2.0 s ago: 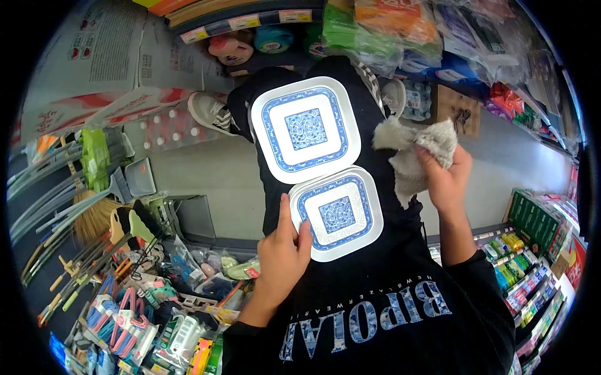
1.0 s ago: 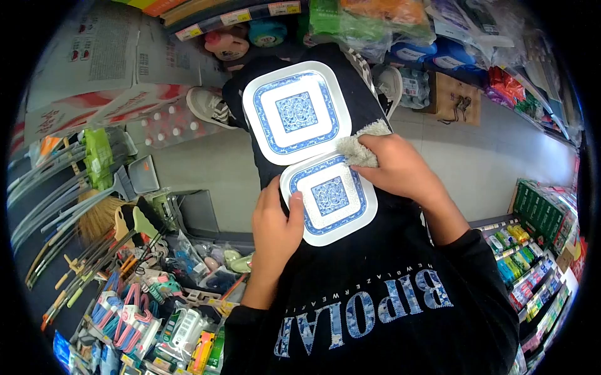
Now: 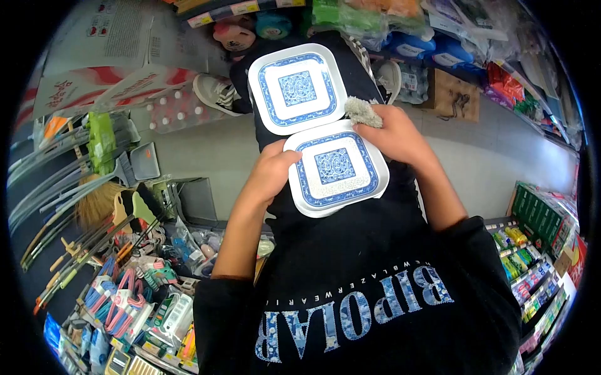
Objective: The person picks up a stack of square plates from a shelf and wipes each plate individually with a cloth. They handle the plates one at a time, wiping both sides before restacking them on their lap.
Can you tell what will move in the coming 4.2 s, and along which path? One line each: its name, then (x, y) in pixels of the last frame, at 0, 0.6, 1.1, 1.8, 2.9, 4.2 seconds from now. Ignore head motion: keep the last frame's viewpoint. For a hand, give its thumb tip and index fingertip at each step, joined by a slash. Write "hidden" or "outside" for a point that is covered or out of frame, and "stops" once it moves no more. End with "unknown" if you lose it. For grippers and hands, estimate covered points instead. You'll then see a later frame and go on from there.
grey-white cloth: (362, 112) (360, 110) (388, 121) (397, 105) (316, 57) (312, 108)
square white plate with blue pattern: (298, 88) (298, 88) (298, 88) (296, 88) (320, 77) (319, 82)
left hand: (299, 152)/(309, 145) (299, 153)/(307, 151) (300, 163)/(287, 147) (265, 110)/(253, 105) (243, 102)/(286, 81) (257, 73)/(292, 53)
right hand: (357, 129)/(360, 120) (359, 129)/(361, 117) (394, 102)/(374, 113) (409, 84)/(391, 80) (281, 191)/(273, 94) (318, 135)/(308, 118)

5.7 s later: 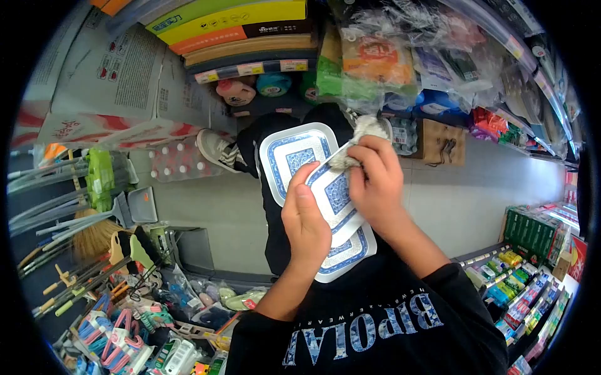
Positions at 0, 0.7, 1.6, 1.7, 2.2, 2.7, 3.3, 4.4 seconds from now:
grey-white cloth: (359, 142) (319, 213) (368, 206) (366, 198) (351, 209) (374, 174) (378, 187) (331, 238)
square white plate with blue pattern: (342, 190) (321, 185) (328, 195) (329, 199) (320, 235) (335, 170) (336, 207) (317, 272)
left hand: (300, 184)/(318, 165) (264, 179)/(286, 154) (265, 195)/(282, 164) (272, 194)/(290, 167) (319, 186)/(337, 189) (282, 179)/(255, 131) (301, 216)/(293, 169) (309, 251)/(328, 199)
right hand: (358, 166)/(353, 152) (328, 249)/(314, 239) (361, 195)/(353, 191) (360, 194)/(356, 192) (346, 214)/(349, 214) (364, 156)/(354, 152) (372, 182)/(373, 185) (327, 244)/(328, 239)

